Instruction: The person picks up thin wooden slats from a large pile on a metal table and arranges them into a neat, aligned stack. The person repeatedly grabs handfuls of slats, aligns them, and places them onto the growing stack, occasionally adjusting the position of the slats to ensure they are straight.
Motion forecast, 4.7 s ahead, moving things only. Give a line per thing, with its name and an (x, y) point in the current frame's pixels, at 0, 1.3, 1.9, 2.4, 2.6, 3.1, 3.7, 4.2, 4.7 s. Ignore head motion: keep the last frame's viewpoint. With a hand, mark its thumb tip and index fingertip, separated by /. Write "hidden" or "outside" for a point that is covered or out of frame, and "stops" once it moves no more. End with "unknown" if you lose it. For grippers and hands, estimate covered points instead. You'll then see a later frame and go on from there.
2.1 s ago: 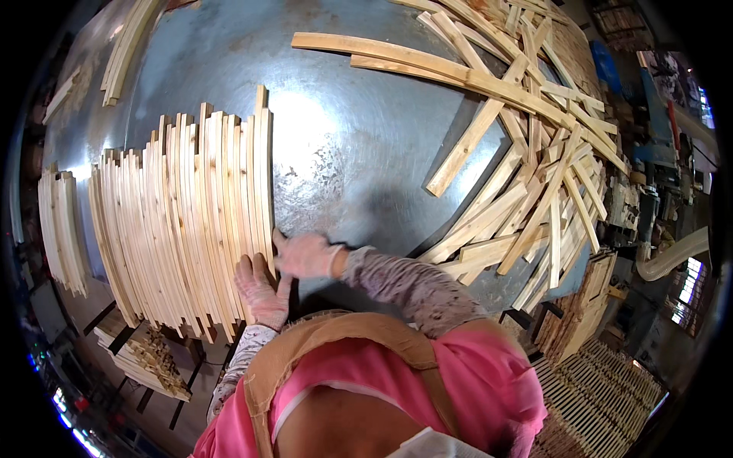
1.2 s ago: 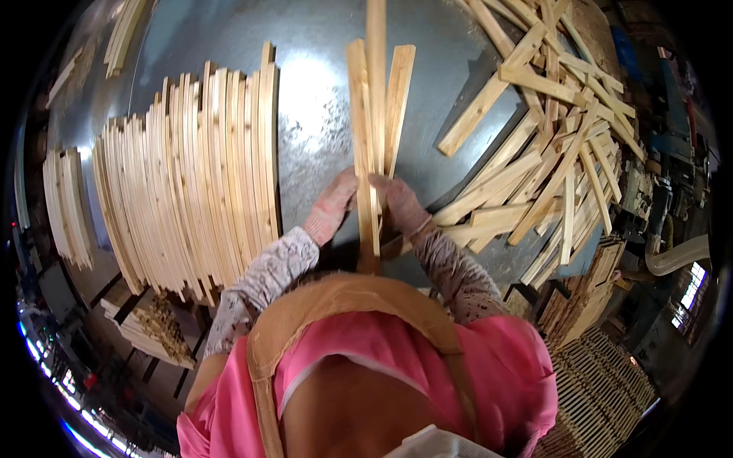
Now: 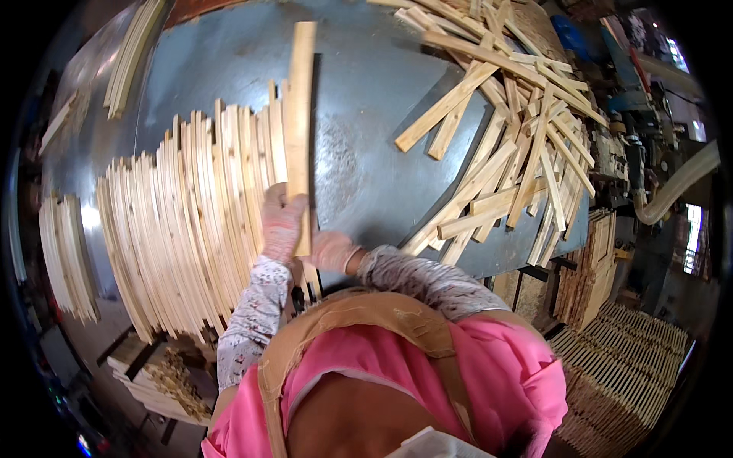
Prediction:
bundle of wooden slats: (300, 137) (345, 149) (319, 145) (320, 159) (317, 155) (291, 119) (342, 129) (330, 133) (334, 139)
thin wooden slat: (447, 105) (385, 101) hidden hidden hidden hidden hidden hidden hidden
thin wooden slat: hidden (453, 56) (392, 45) hidden hidden hidden hidden hidden hidden
thin wooden slat: hidden hidden (476, 56) (476, 56) (425, 58) hidden hidden hidden hidden
thin wooden slat: hidden hidden hidden hidden hidden (461, 50) (461, 50) (456, 83) hidden
left hand: (301, 195)/(293, 190) (334, 189)/(359, 200) (297, 169)/(339, 173) (307, 182)/(346, 187) (299, 184)/(341, 195) (262, 150)/(307, 154) (326, 153)/(358, 156) (302, 159)/(348, 166) (304, 166)/(356, 171)
right hand: (308, 249)/(322, 216) (375, 157)/(376, 142) (374, 52)/(386, 47) (396, 113)/(400, 99) (428, 62)/(429, 45) (318, 172)/(308, 169) (347, 145)/(344, 142) (454, 70)/(462, 75) (443, 89)/(447, 83)

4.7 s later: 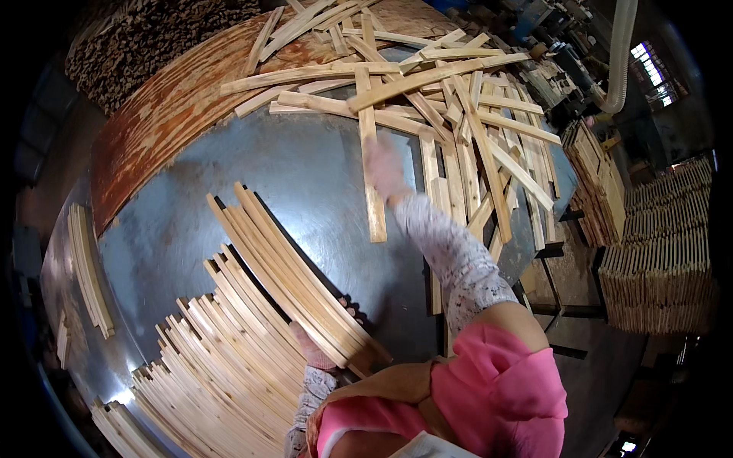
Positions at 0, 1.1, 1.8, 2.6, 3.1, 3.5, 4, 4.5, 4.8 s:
bundle of wooden slats: (295, 281) (314, 299) (307, 303) (311, 274) (299, 286) (318, 278) (196, 298) (122, 270) (139, 253)
pair of wooden slats: hidden hidden hidden (509, 118) (531, 126) (553, 193) (401, 268) (245, 250) (170, 233)
left hand: (284, 322)/(332, 296) (286, 328)/(327, 296) (273, 326)/(307, 297) (281, 327)/(313, 300) (273, 339)/(299, 317) (285, 326)/(327, 298) (216, 327)/(215, 302) (155, 286)/(125, 296) (167, 288)/(141, 290)
right hand: (368, 155)/(369, 146) (458, 185)/(475, 170) (499, 179)/(509, 169) (513, 121)/(508, 99) (557, 133)/(551, 124) (555, 230)/(534, 215) (441, 348)/(427, 343) (309, 314)/(304, 296) (175, 254)/(189, 246)

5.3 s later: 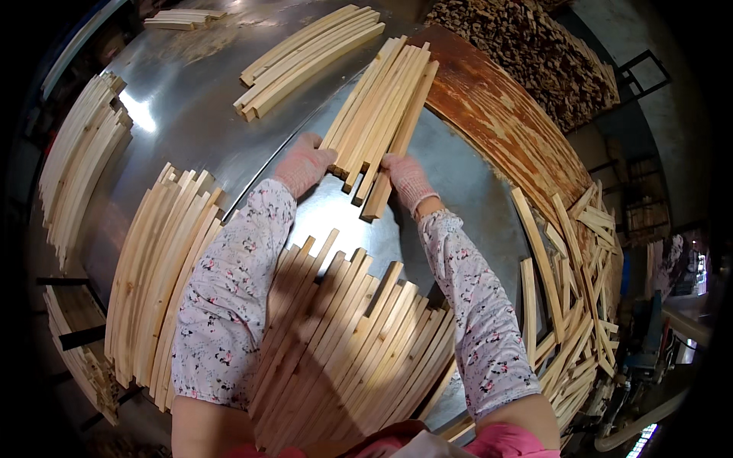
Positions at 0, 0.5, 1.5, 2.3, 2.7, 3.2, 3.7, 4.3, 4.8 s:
wide row of aligned wooden slats: (338, 349) (338, 349) (338, 349) (315, 313) (307, 321) (352, 327) (357, 324) (476, 198) (369, 349)
bundle of wooden slats: (376, 112) (338, 97) (279, 41) stops
pair of wooden slats: (401, 137) (399, 142) (388, 150) hidden hidden hidden hidden hidden hidden
left hand: (329, 149)/(319, 140) (247, 170)/(243, 148) (348, 251)/(329, 219) (225, 397)/(205, 378) (178, 364)/(165, 356) (254, 345)/(228, 322) (271, 318)/(251, 286) (204, 234)/(180, 99) (167, 280)/(190, 221)
right hand: (380, 159)/(377, 166) (391, 159)/(388, 159) (372, 186)/(371, 193) (403, 376)/(413, 363) (423, 295)/(440, 282) (450, 273)/(464, 261) (450, 293)/(452, 269) (602, 271)/(610, 233) (499, 346)/(508, 321)

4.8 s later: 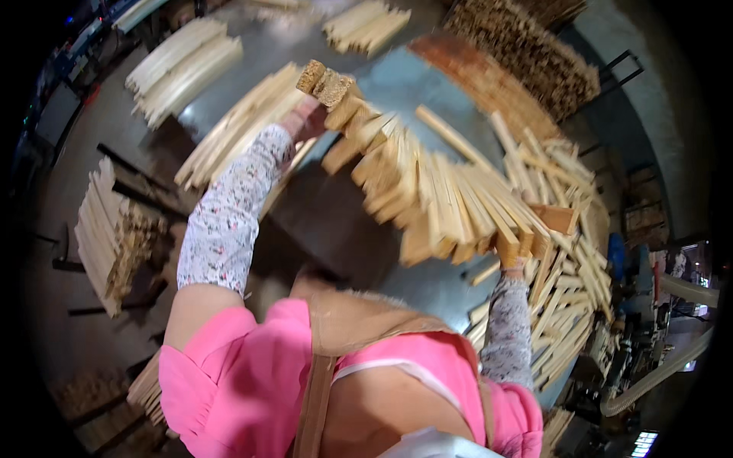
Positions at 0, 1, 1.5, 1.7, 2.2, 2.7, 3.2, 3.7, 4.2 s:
wide row of aligned wooden slats: (418, 183) (328, 196) (283, 112) (278, 112) (299, 111) stops
handful of wooden slats: hidden (399, 230) (336, 158) (338, 155) (353, 142) (351, 155) (389, 185) (380, 188) (383, 187)
left hand: (338, 101)/(348, 89) (294, 184)/(288, 171) (249, 117)/(248, 111) (246, 111)/(238, 113) (340, 143)/(339, 123) (365, 148)/(348, 132) (375, 184)/(368, 175) (364, 176)/(368, 184) (376, 178)/(382, 193)
right hand: (494, 226)/(500, 209) (400, 243)/(404, 239) (332, 168)/(336, 171) (353, 155)/(340, 165) (349, 148)/(349, 150) (362, 146)/(361, 147) (395, 192)/(404, 194) stops

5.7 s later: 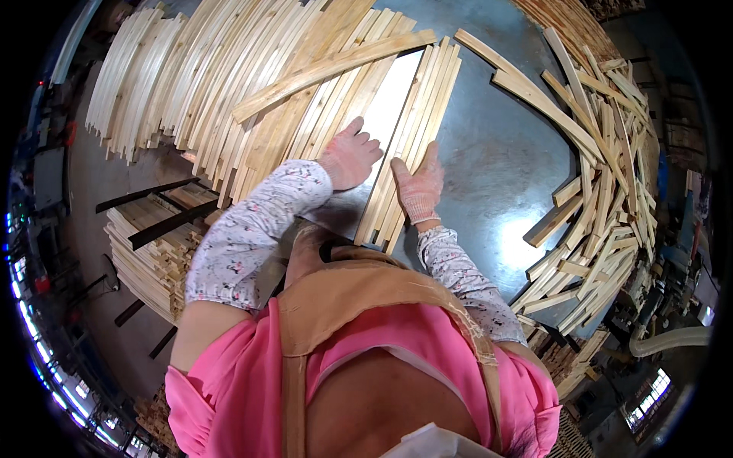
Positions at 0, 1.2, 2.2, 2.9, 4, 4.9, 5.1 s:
handful of wooden slats: (412, 143) (379, 123) hidden hidden hidden hidden hidden
long flat wooden slat: (330, 69) (318, 68) (335, 113) (416, 104) (228, 135) hidden hidden
few thin wooden slats: hidden hidden hidden hidden hidden (192, 52) (213, 49)
left hand: (370, 166)/(374, 148) (297, 141)/(266, 110) (317, 153)/(333, 151) (401, 176)/(380, 139) (255, 136)/(243, 110) (184, 97)/(178, 93) (210, 117)/(201, 108)
right hand: (395, 163)/(434, 145) (378, 136)/(398, 107) (341, 105)/(345, 107) (395, 164)/(401, 156) (299, 143)/(301, 116) (299, 117)/(317, 97) (236, 98)/(256, 83)

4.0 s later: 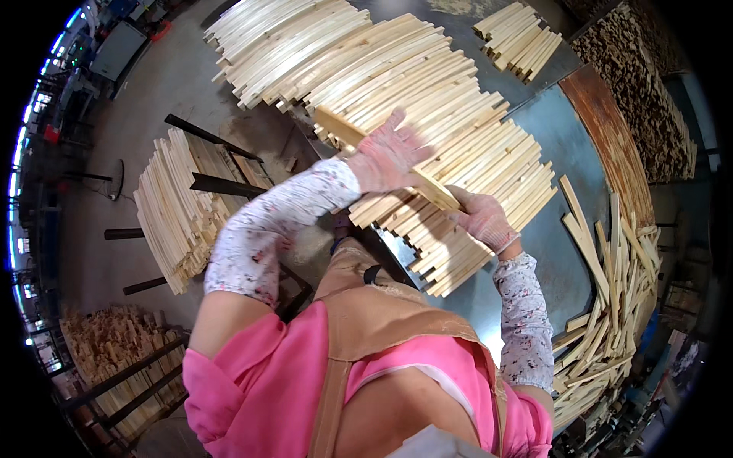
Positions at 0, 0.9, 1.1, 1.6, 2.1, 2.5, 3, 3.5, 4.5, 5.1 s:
wide row of aligned wooden slats: (447, 177) (447, 177) (447, 177) (447, 177) (447, 177) (447, 177) (447, 177) (447, 177) (443, 182) (433, 199)
few thin wooden slats: hidden (380, 59) (415, 78) (330, 120) (258, 96) (345, 58) (531, 258) (516, 251) hidden hidden
long knotty wooden slat: hidden hidden hidden hidden (358, 102) (387, 125) (387, 125) (391, 130) (402, 103) (388, 128)
left hand: (424, 182)/(423, 153) (347, 89)/(340, 80) (376, 131)/(366, 114) (332, 191)/(307, 151) (270, 140)/(261, 125) (350, 116)/(355, 105) (377, 163)/(365, 133) (396, 140)/(385, 104) (365, 137)/(360, 110) (394, 142)/(391, 118)
right hand: (449, 209)/(454, 188) (449, 186)/(465, 178) (417, 137)/(428, 134) (328, 125)/(325, 127) (333, 85)/(347, 87) (330, 139)/(370, 113) (481, 298)/(506, 291) (481, 277)/(499, 282) (505, 127)/(515, 123) (505, 131)/(513, 137)

